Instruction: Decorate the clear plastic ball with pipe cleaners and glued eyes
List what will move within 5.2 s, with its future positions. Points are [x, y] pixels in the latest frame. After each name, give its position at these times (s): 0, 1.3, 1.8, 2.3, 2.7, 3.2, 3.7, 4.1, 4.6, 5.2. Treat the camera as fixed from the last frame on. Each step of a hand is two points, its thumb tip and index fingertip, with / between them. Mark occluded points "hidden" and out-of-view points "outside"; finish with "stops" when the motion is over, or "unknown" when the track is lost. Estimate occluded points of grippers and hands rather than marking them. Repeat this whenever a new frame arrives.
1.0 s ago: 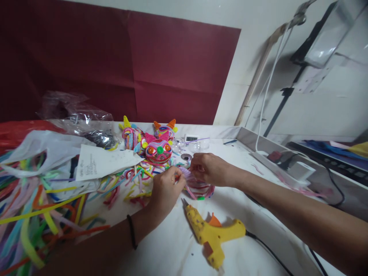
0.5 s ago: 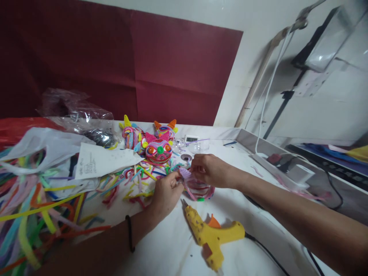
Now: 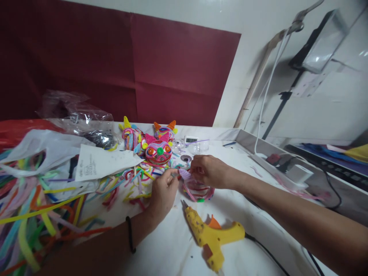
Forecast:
left hand: [174, 180]/[178, 176] [179, 171]/[182, 171] [181, 172]/[181, 168] [183, 172]/[182, 167] [182, 172]/[180, 168] [182, 172]/[180, 168] [182, 172]/[179, 168] [182, 173]/[181, 171] [183, 174]/[183, 173] [182, 176]/[181, 178]
right hand: [197, 174]/[192, 177] [204, 168]/[198, 169] [211, 163]/[210, 165] [211, 164]/[210, 167] [211, 165]/[210, 168] [215, 159]/[218, 167] [218, 161]/[219, 167] [197, 172]/[191, 172] [197, 173]/[194, 177] [198, 173]/[193, 176]

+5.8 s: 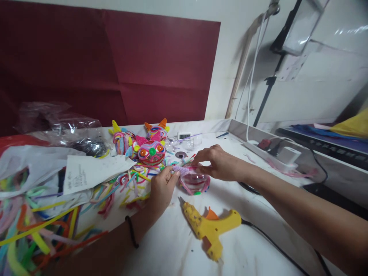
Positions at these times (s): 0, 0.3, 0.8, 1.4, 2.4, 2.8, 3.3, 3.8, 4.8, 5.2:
right hand: [198, 169]/[190, 169] [197, 169]/[190, 169] [198, 169]/[190, 169] [196, 169]/[190, 169] [197, 168]/[191, 169] [197, 168]/[190, 168] [198, 167]/[190, 167] [191, 170]/[185, 170] stops

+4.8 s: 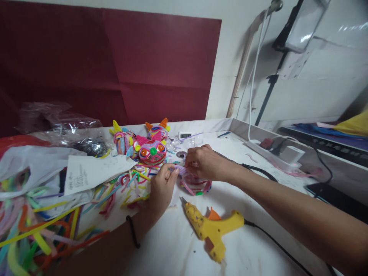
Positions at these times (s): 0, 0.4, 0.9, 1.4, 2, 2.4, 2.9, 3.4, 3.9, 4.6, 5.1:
left hand: [176, 170]/[176, 172] [176, 170]/[176, 172] [176, 170]/[175, 171] [176, 170]/[173, 168] [175, 169]/[174, 167] [175, 169]/[176, 165] [175, 169]/[175, 164] [177, 168]/[173, 161] [176, 169]/[174, 163] [176, 169]/[176, 165] [176, 168]/[174, 162]
right hand: [193, 168]/[191, 173] [192, 168]/[191, 173] [192, 166]/[188, 169] [195, 161]/[190, 165] [198, 159]/[192, 162] [218, 188]/[209, 191] [229, 208]/[219, 211] [232, 209]/[225, 215] [232, 212]/[225, 217] stops

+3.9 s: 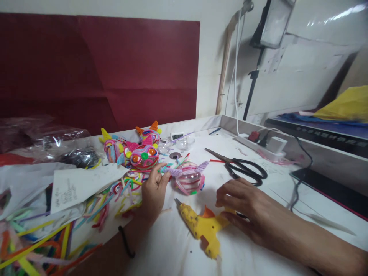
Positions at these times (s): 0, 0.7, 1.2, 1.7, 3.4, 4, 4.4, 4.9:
yellow hot glue gun: [205, 226] [205, 226] [205, 226] [206, 227] hidden [211, 163] [206, 181] [201, 193]
right hand: [223, 209]/[217, 214] [223, 211]/[217, 215] [223, 210]/[218, 215] [224, 236]/[207, 221] unknown

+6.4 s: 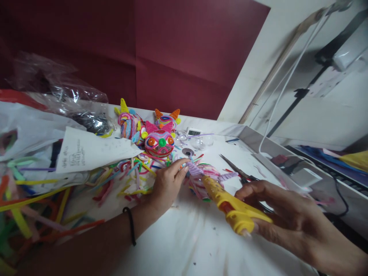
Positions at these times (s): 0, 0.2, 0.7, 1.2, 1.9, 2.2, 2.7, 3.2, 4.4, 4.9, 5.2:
yellow hot glue gun: [231, 207] [231, 207] [230, 207] [229, 209] [236, 217] [230, 242] [213, 249] stops
left hand: [184, 168]/[189, 162] [185, 168]/[189, 161] [185, 168]/[189, 162] [185, 168]/[189, 162] [187, 168]/[189, 163] [187, 168]/[190, 163] [187, 168]/[188, 164] [188, 167]/[189, 165] [188, 175]/[190, 172] [190, 173]/[188, 176] [191, 174]/[187, 180]
right hand: [249, 221]/[239, 202] [248, 218]/[240, 202] [246, 217]/[243, 203] [247, 219]/[243, 205] [254, 230]/[247, 207] [252, 267]/[240, 238] [239, 262]/[221, 237] [203, 169]/[202, 169] [198, 170]/[197, 166] stops

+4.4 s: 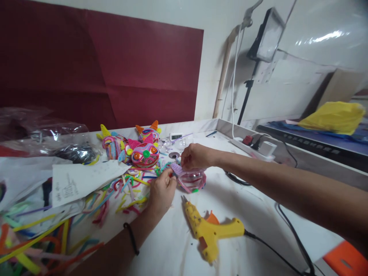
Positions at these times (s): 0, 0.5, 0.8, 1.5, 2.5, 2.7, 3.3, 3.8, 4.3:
left hand: [173, 176]/[175, 173] [175, 174]/[174, 177] [175, 174]/[174, 180] [176, 174]/[174, 181] [175, 175]/[173, 180] [175, 175]/[173, 180] [175, 174]/[174, 174] [173, 171]/[172, 170] [173, 169]/[172, 167]
right hand: [180, 169]/[180, 166] [179, 170]/[179, 166] [180, 171]/[180, 167] [180, 171]/[180, 167] [181, 170]/[182, 168] [181, 169]/[183, 168] [182, 166]/[185, 167] [186, 167]/[183, 168] [189, 165]/[184, 165]

